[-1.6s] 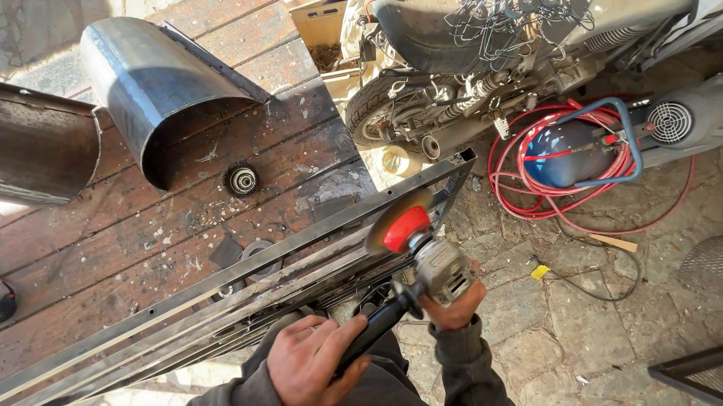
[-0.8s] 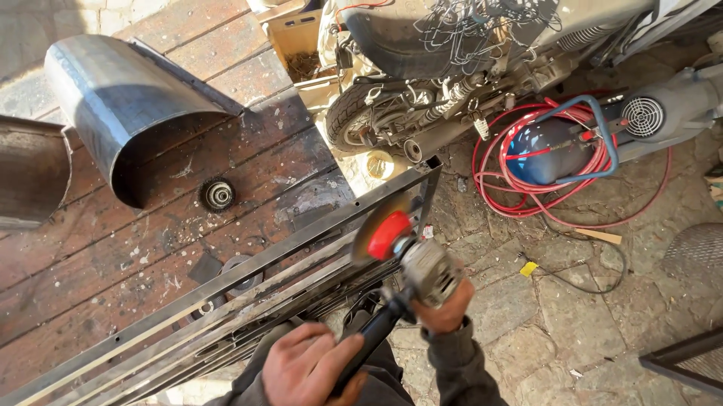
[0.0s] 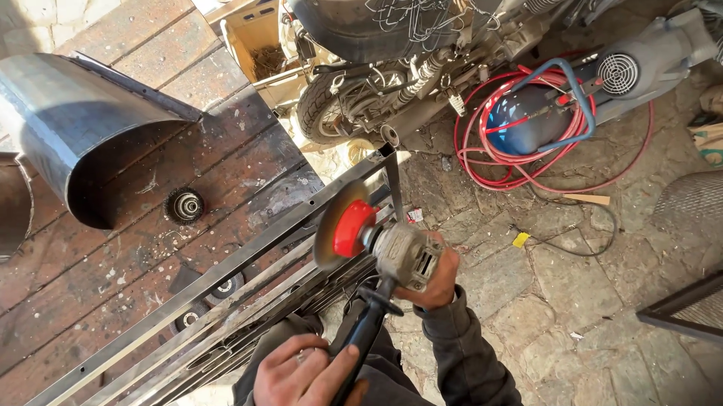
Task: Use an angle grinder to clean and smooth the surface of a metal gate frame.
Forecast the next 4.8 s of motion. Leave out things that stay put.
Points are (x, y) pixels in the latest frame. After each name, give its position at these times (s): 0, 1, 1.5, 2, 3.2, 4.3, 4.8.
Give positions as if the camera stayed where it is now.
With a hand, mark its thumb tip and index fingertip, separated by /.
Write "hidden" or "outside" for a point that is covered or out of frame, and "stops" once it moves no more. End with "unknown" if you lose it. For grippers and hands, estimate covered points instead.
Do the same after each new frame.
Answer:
angle grinder with red wire cup brush: (393, 249) (409, 230) (406, 227) (408, 224) (414, 234) (395, 245) (406, 247)
left hand: (364, 369)/(350, 340) (398, 352)/(378, 317) (395, 342)/(378, 311) (388, 349)/(361, 324) (394, 341)/(380, 305) (382, 363)/(366, 332) (363, 363)/(347, 325)
right hand: (392, 276)/(416, 227) (395, 259)/(406, 233) (397, 254)/(407, 225) (390, 262)/(401, 235) (411, 252)/(421, 225) (398, 265)/(407, 246) (394, 275)/(412, 245)

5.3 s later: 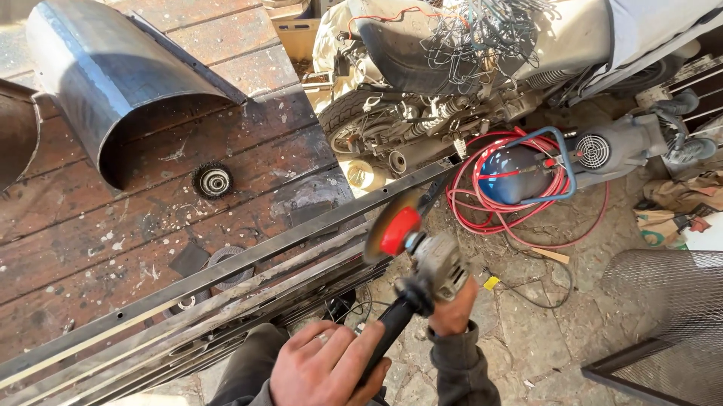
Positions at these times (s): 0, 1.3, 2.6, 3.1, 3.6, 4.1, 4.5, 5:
angle grinder with red wire cup brush: (429, 256) (397, 280) (385, 280) (402, 277) (433, 253) (418, 253) (368, 289) outside
left hand: (381, 362)/(373, 327) (358, 395)/(345, 343) (345, 388)/(374, 372) (358, 394)/(380, 365) (387, 376)/(394, 334) (366, 382)/(362, 339) outside/(274, 371) outside
right hand: (408, 281)/(420, 261) (394, 309)/(413, 262) (387, 313)/(407, 264) (393, 298)/(409, 265) (418, 274)/(430, 254) (417, 280)/(439, 243) (374, 307)/(397, 273) outside

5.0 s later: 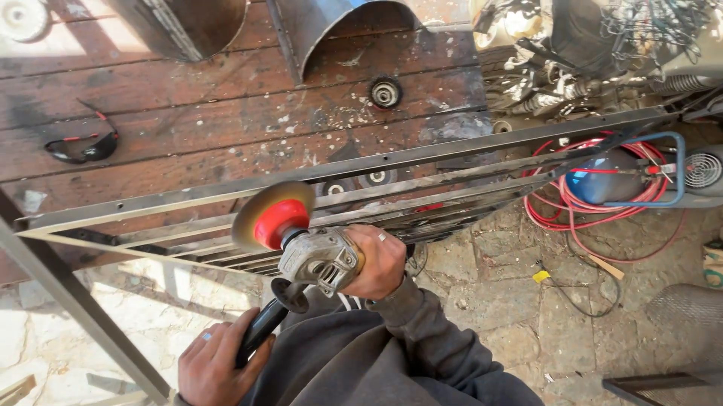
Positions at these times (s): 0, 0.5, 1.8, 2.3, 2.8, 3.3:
angle grinder with red wire cup brush: (311, 254) (354, 246) (351, 183) (329, 208) (299, 212) (624, 143)
left hand: (273, 338)/(257, 306) (301, 340)/(288, 293) (297, 328)/(303, 260) (289, 405)/(294, 323) outside/(262, 334) (627, 303)/(636, 242)
right hand: (322, 269)/(353, 231) (356, 271)/(391, 229) (380, 218)/(417, 148) (379, 230)/(410, 164) (356, 231)/(384, 159) (627, 174)/(642, 127)

